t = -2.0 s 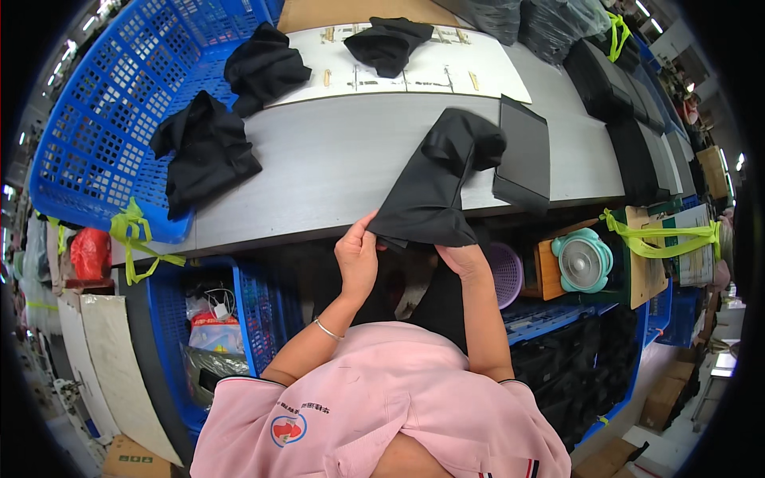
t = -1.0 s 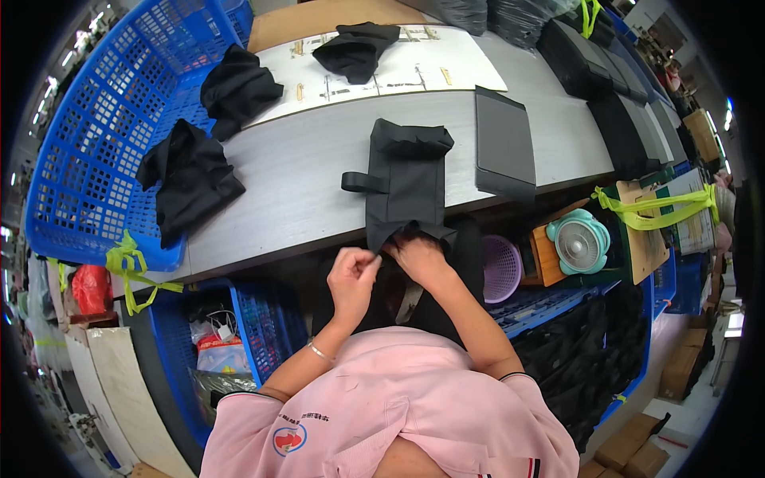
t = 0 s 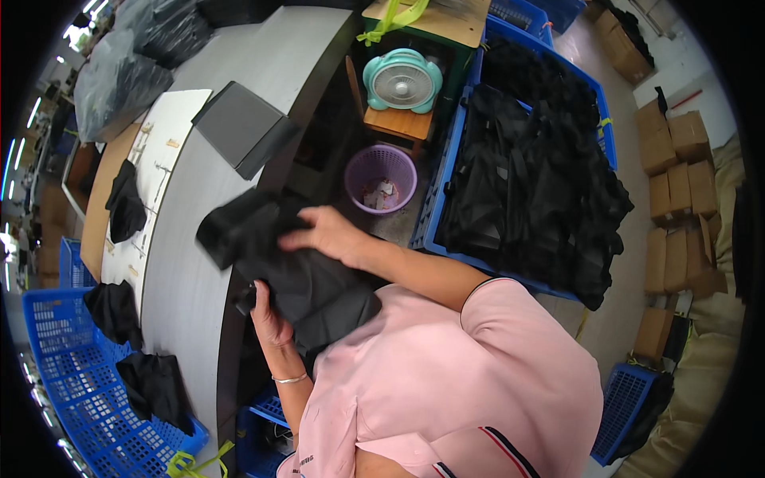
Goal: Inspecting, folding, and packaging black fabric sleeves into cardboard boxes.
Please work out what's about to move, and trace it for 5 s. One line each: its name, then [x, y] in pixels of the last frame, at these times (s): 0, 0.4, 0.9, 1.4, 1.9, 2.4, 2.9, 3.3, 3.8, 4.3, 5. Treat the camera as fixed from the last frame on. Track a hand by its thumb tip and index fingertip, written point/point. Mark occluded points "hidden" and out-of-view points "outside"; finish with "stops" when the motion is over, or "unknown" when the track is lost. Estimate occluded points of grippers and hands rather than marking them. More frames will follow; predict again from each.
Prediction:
black fabric sleeve with strap loop: [293, 272] [435, 184] [517, 181] hidden hidden hidden hidden hidden hidden hidden hidden
black fabric sleeve with strap loop: [124, 202] [124, 202] [124, 202] [125, 202] [169, 222] [252, 241] [277, 249] [258, 230] [235, 240] [248, 289] [296, 285]
left hand: [258, 281]/[262, 263] [313, 264]/[299, 238] [298, 274]/[298, 261] [134, 225]/[129, 216] [166, 232]/[157, 221] [310, 270]/[299, 258] [235, 257]/[237, 256] [262, 263]/[212, 262] [204, 263]/[206, 254] [213, 265]/[216, 262] [269, 284]/[281, 275]
right hand: [282, 243]/[279, 234] [444, 155]/[446, 152] [495, 201]/[491, 178] [493, 150]/[490, 144] [243, 247]/[229, 245] [218, 232]/[213, 221] [226, 249]/[212, 227] [232, 255]/[220, 248] [211, 252]/[203, 245] [256, 259]/[246, 230] [233, 260]/[242, 266]

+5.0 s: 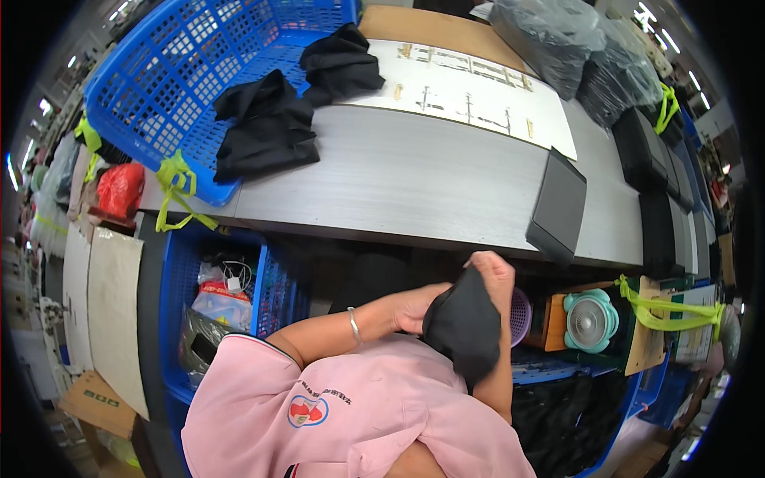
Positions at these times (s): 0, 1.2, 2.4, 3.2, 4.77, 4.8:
black fabric sleeve with strap loop: [464, 325] [423, 249] [468, 179] [463, 189] [478, 168] [479, 170]
dark gray stiff insert panel: [558, 201] [558, 201] [558, 201] [558, 201] [468, 217] [466, 221]
left hand: [462, 299]/[471, 309] [422, 279]/[441, 245] [434, 234]/[441, 228] [454, 197]/[459, 195] [475, 260]/[482, 232] [471, 263]/[480, 237]
right hand: [474, 255]/[467, 263] [508, 250]/[491, 242] [534, 181]/[532, 171] [468, 219]/[475, 215] [501, 274]/[505, 270] [484, 286]/[489, 281]

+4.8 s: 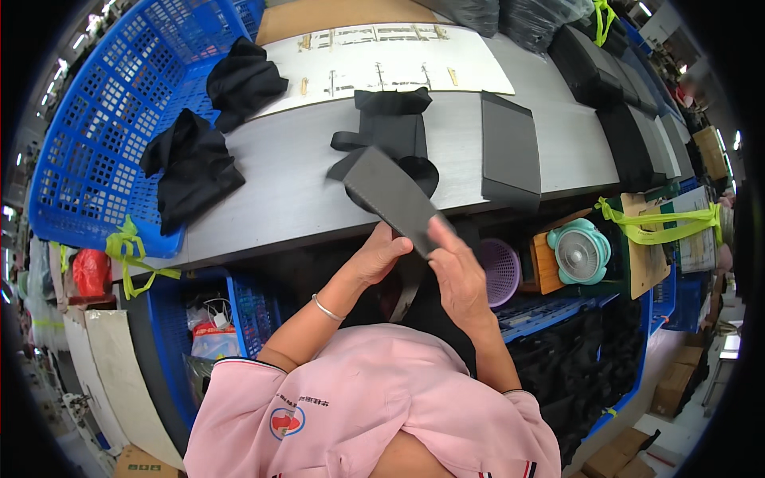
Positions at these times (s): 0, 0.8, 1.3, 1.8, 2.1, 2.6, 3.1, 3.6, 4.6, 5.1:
black fabric sleeve with strap loop: [392, 140] [387, 147] [395, 140] [432, 179] [435, 176] [427, 188] [425, 192] [436, 181] [408, 182] [396, 220]
dark gray stiff insert panel: [394, 198] [413, 246] [404, 224] [421, 264] [432, 266] [435, 267] hidden hidden hidden hidden
left hand: [408, 243]/[420, 207] [354, 185]/[351, 173] [371, 194]/[383, 179] [390, 266]/[394, 221] [409, 254]/[402, 209] [412, 268]/[420, 223] [402, 273]/[410, 228] [382, 244]/[381, 217] [381, 245]/[378, 235] [365, 241]/[371, 235]
right hand: [433, 260]/[436, 254] [431, 277]/[433, 257] [421, 261]/[421, 232] [437, 209]/[431, 195] [449, 211]/[437, 197] [455, 225]/[434, 212] [442, 210]/[427, 201] [437, 197]/[436, 183] [378, 241]/[383, 225] [378, 295]/[374, 276]

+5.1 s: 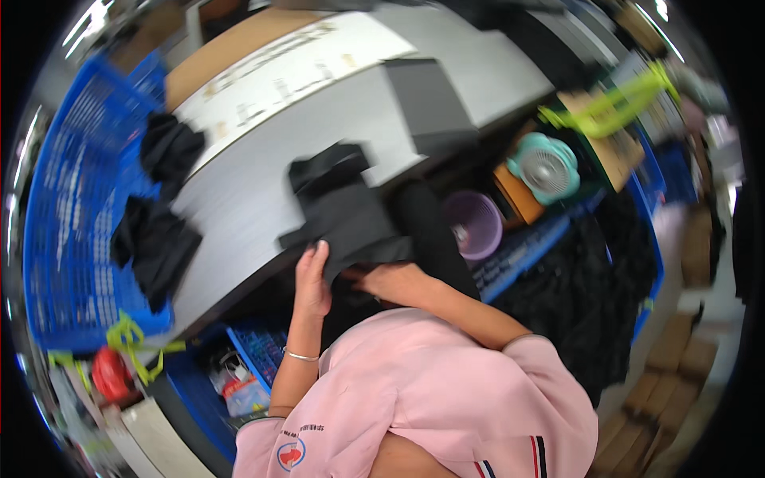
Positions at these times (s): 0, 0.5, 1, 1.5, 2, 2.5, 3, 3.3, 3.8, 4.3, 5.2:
black fabric sleeve with strap loop: [344, 213] [422, 256] [601, 334] hidden hidden hidden hidden hidden hidden hidden hidden
black fabric sleeve with strap loop: [176, 153] [176, 153] [176, 153] [176, 153] [180, 159] [284, 179] [296, 189] [316, 190] [364, 208] [406, 229] [359, 200]
left hand: [322, 243]/[328, 236] [395, 253]/[401, 249] [311, 250]/[317, 236] [202, 212]/[199, 206] [208, 161]/[194, 156] [239, 168]/[260, 164] [317, 221]/[296, 196] [330, 217]/[330, 208] [413, 276]/[412, 271] [377, 200]/[369, 179] [303, 169]/[313, 167]
right hand: [358, 289]/[347, 272] [457, 241]/[442, 233] [635, 324]/[637, 321] [543, 234]/[550, 216] [395, 223]/[380, 203] [342, 215]/[346, 166] [352, 208]/[346, 204] [348, 229]/[344, 224] [365, 233]/[360, 224] [379, 234]/[372, 221] [346, 235]/[341, 225]

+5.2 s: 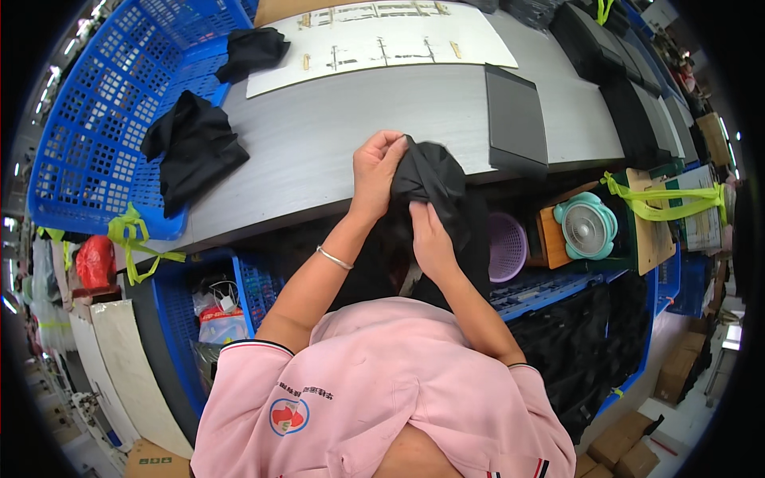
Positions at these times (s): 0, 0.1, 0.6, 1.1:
black fabric sleeve with strap loop: [433, 185] [376, 188] [416, 219] [444, 265]
left hand: [390, 132]/[399, 134] [360, 112]/[365, 117] [410, 162]/[415, 171] [437, 216]/[457, 215]
right hand: [405, 212]/[402, 200] [379, 279]/[379, 264] [443, 187]/[448, 182] [416, 235]/[409, 231]

